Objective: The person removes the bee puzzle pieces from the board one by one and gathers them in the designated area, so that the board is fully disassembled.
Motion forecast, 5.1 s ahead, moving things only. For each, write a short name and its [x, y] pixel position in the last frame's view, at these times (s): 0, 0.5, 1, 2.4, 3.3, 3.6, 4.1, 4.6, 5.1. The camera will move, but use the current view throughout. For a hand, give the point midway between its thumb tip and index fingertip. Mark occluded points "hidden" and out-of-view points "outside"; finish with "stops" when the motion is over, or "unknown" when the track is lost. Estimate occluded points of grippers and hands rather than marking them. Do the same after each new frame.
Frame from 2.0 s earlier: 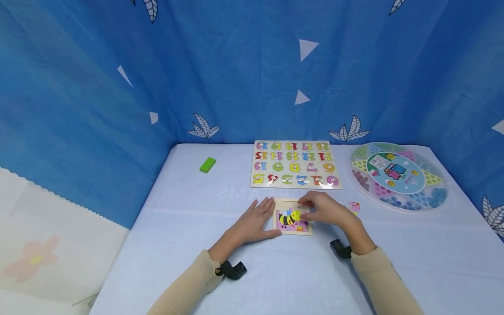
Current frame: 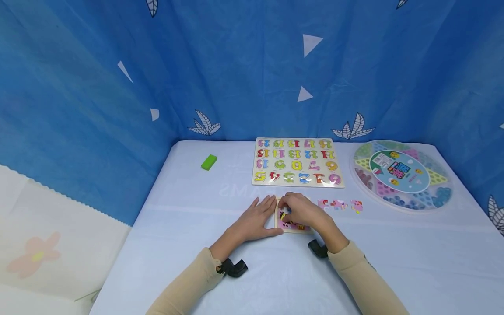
pink puzzle piece with bee tail: [284, 214] [284, 213] [285, 213] [289, 216] [310, 218] [318, 218] [325, 219] stops
right hand: [280, 217] [280, 216] [280, 216] [284, 222] [311, 222] [318, 223] [324, 223] stops

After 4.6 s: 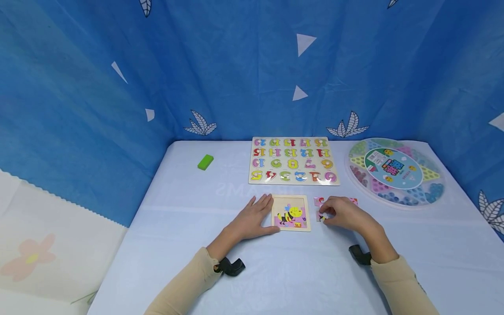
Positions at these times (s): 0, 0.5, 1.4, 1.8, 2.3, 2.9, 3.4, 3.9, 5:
right hand: [322, 221] [322, 222] [301, 213] [290, 213] [287, 214] [288, 214] [287, 214] [289, 213] [299, 214]

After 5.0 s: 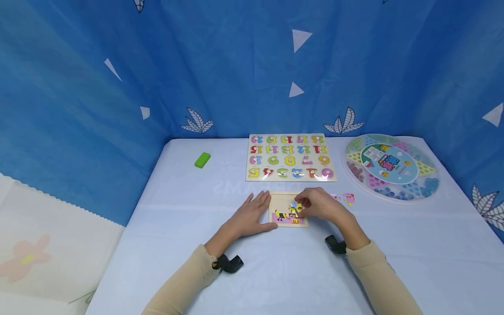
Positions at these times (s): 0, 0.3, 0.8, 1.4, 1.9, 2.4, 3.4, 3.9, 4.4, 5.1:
puzzle piece with bee wings and stripes: [295, 208] [302, 208] [307, 210] [320, 211] [332, 213] [336, 213] [335, 214] [335, 214] [334, 215] hidden
right hand: [296, 210] [302, 210] [308, 212] [320, 214] [332, 216] [337, 217] [338, 214] [337, 213] [331, 213] [313, 215]

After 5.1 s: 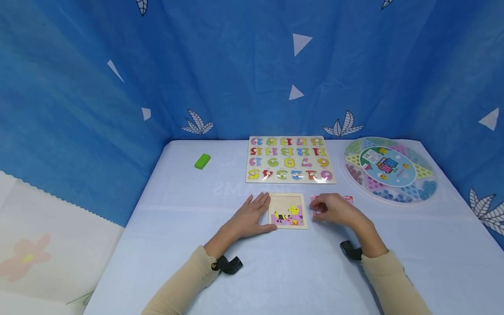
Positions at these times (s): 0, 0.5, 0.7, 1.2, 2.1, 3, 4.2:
puzzle piece with yellow bee face: [297, 211] [296, 210] [295, 211] [297, 210] [296, 211] [299, 210] [326, 214]
right hand: [312, 216] [296, 213] [293, 213] [295, 214] [295, 215] [298, 215] [326, 218]

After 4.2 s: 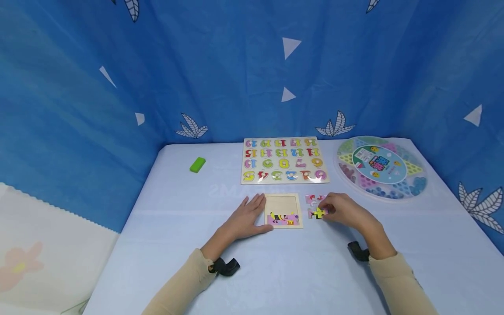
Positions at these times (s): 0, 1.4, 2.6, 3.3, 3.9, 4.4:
puzzle piece with yellow bee face: [321, 213] [345, 213] [344, 214] [344, 213] hidden hidden
right hand: [321, 217] [347, 218] [345, 219] [343, 217] [320, 211] [299, 208]

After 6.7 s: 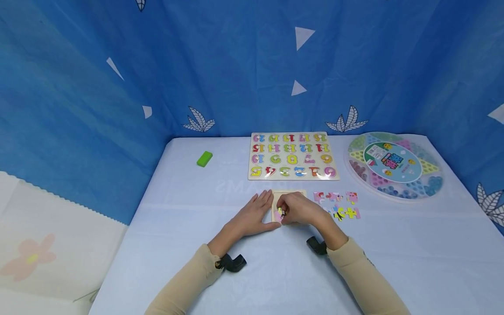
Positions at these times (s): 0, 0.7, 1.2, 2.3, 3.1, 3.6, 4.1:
pink corner puzzle piece: [280, 214] [280, 215] [281, 215] [291, 217] [312, 222] [323, 228] [324, 228]
right hand: [280, 219] [278, 217] [278, 221] [293, 221] [312, 227] [323, 232] [325, 233]

